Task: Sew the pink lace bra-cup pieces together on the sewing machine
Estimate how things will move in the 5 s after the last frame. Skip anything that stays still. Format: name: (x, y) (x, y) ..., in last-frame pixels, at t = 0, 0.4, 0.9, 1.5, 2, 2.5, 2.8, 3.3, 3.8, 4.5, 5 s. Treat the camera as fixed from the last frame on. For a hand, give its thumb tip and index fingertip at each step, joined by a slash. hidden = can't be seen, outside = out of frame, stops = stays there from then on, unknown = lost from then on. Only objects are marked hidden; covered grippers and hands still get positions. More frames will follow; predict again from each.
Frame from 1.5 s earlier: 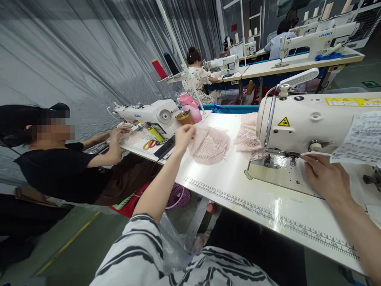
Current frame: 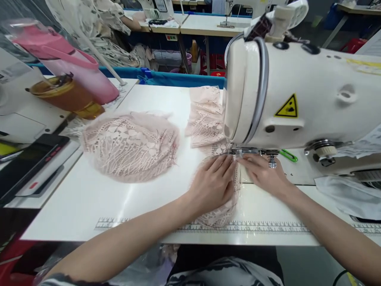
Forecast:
pink lace bra-cup piece: (218, 195) (218, 192) (218, 192) (217, 190) (218, 185) (217, 176) (223, 171) (215, 168) (213, 165) (214, 163) (217, 163)
left hand: (232, 181)/(237, 162) (232, 177)/(236, 160) (231, 177)/(235, 160) (232, 175)/(236, 159) (235, 176)/(238, 165) (213, 222)/(218, 216) (221, 198)/(223, 188) (226, 178)/(227, 184) (222, 181)/(230, 178) (224, 183)/(233, 175) (228, 184)/(236, 176)
right hand: (250, 163)/(239, 159) (248, 163)/(237, 157) (248, 163)/(241, 156) (249, 162)/(240, 154) (251, 169)/(240, 167) (245, 184)/(242, 185) (251, 181)/(249, 183) (238, 188)/(234, 178) (239, 181)/(232, 179) (242, 179)/(234, 177) (244, 175)/(235, 172)

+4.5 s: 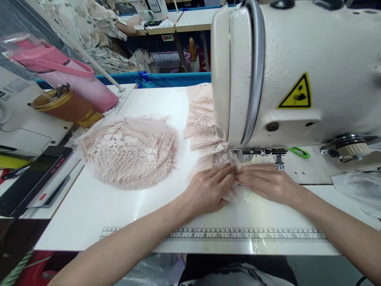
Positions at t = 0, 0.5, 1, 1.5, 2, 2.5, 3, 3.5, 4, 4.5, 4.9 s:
pink lace bra-cup piece: (215, 165) (219, 166) (221, 164) (214, 161) (213, 156) (212, 155) (214, 155) (215, 154) (214, 154) stops
left hand: (228, 187)/(237, 177) (232, 187)/(240, 178) (233, 183)/(241, 175) (227, 183)/(229, 177) (223, 177)/(229, 171) (227, 175)/(230, 169) (230, 178)/(237, 162) (232, 177)/(238, 162) (230, 178)/(239, 166) (226, 174)/(235, 162) (225, 173)/(234, 162)
right hand: (247, 181)/(238, 180) (249, 177)/(239, 174) (250, 172)/(241, 170) (242, 180)/(232, 179) (241, 176)/(231, 176) (245, 171)/(234, 172) (250, 168)/(238, 165) (250, 166)/(240, 161) (251, 163)/(240, 162) (243, 174)/(230, 175) (242, 176)/(229, 178)

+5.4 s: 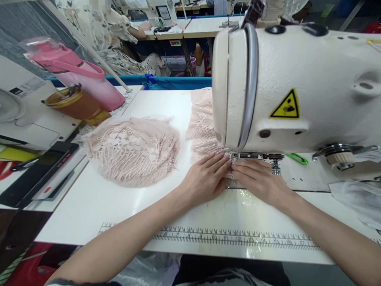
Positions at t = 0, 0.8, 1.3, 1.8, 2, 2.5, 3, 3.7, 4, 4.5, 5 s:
left hand: (227, 177)/(233, 164) (231, 177)/(235, 162) (232, 178)/(236, 162) (230, 178)/(235, 173) (226, 177)/(233, 169) (227, 174)/(231, 171) (231, 177)/(240, 165) (229, 177)/(236, 164) stops
right hand: (242, 174)/(233, 175) (249, 171)/(234, 167) (247, 166)/(238, 163) (252, 168)/(239, 167) (253, 167)/(239, 167) (238, 173)/(233, 173) (240, 176)/(231, 178) (240, 175)/(232, 179) (241, 171)/(234, 176) (243, 170)/(234, 173) (245, 165)/(239, 167)

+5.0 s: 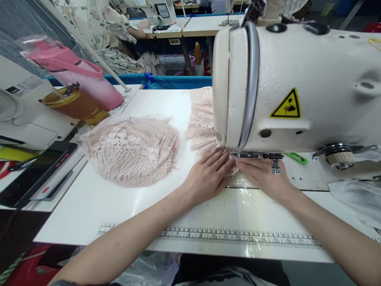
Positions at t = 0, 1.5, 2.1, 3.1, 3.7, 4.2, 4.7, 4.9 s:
pink lace bra-cup piece: (133, 151) (133, 151) (133, 151) (133, 151) (133, 151) (133, 151) (136, 154) (134, 160)
left hand: (229, 174)/(235, 161) (222, 171)/(230, 162) (227, 174)/(231, 161) (229, 174)/(231, 159) (231, 160)/(229, 151) (170, 154)/(159, 136) (158, 146)/(154, 149) (167, 152)/(168, 156)
right hand: (245, 164)/(238, 167) (238, 175)/(232, 166) (238, 174)/(233, 161) (239, 171)/(235, 160) (245, 164)/(247, 165) (252, 167)/(253, 172) (250, 167)/(251, 169) (249, 166)/(253, 172)

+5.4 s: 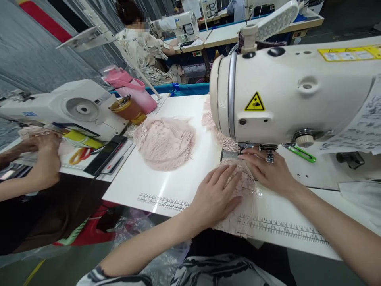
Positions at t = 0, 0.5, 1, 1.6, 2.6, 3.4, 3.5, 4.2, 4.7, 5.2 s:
pink lace bra-cup piece: (232, 195) (228, 186) (222, 170) (220, 169) (221, 163) (224, 155) (225, 154) (223, 151) stops
left hand: (241, 196)/(242, 176) (241, 174)/(243, 160) (237, 164)/(241, 155) (237, 163)/(242, 154) (207, 181)/(214, 177) (231, 160)/(230, 165) (233, 163)/(238, 161) (222, 167)/(239, 158) (222, 166)/(239, 155) (232, 168)/(239, 155)
right hand: (252, 162)/(241, 158) (256, 161)/(245, 165) (252, 160)/(241, 157) (252, 159)/(239, 156) (249, 167)/(241, 167) unknown

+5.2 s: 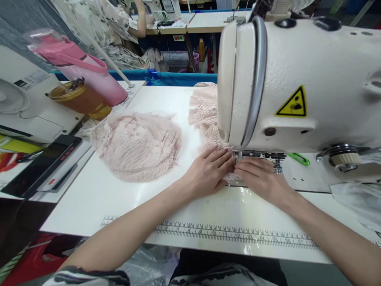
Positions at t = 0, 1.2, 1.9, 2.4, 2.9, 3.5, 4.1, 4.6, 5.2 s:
pink lace bra-cup piece: (218, 155) (216, 150) (215, 146) stops
left hand: (228, 176)/(235, 160) (231, 174)/(239, 164) (223, 171)/(232, 161) (226, 174)/(231, 160) (230, 176)/(233, 161) (231, 174)/(235, 159) (231, 175)/(236, 170) (226, 170)/(232, 162) (225, 171)/(220, 179)
right hand: (243, 173)/(232, 173) (246, 167)/(241, 165) (242, 170)/(233, 169) (244, 170)/(237, 170) unknown

